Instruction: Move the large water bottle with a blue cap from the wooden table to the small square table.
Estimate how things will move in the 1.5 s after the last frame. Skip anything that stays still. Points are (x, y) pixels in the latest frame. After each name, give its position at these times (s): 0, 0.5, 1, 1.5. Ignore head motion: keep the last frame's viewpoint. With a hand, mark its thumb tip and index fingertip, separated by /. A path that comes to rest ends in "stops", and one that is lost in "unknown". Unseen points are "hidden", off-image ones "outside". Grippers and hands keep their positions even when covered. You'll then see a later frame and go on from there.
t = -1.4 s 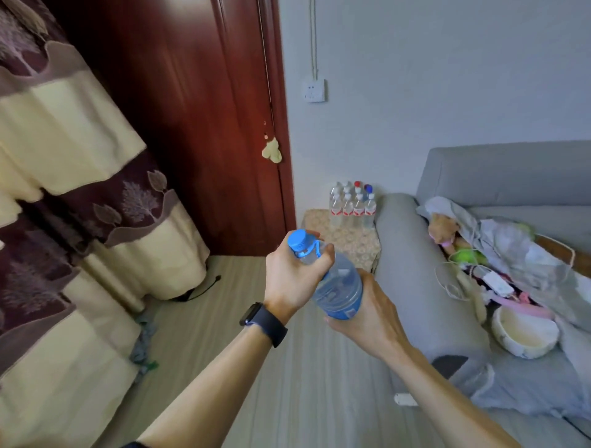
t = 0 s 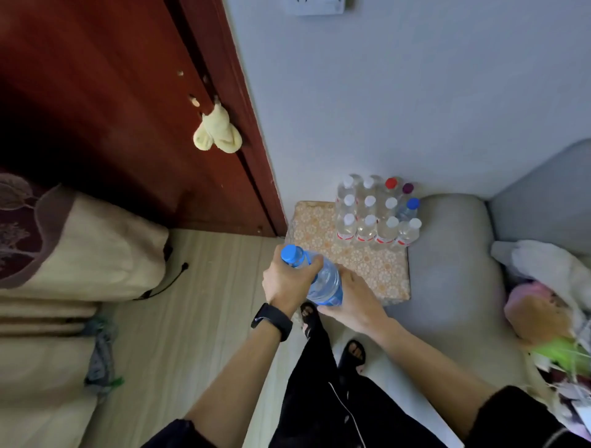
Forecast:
large water bottle with blue cap: (314, 275) (309, 204) (324, 181) (325, 184)
left hand: (318, 254)/(298, 258) (317, 193)/(301, 190) (342, 174)/(322, 166) (336, 181)/(315, 174)
right hand: (318, 305)/(326, 273) (345, 205)/(357, 193) (345, 203)/(356, 185) (346, 204)/(356, 185)

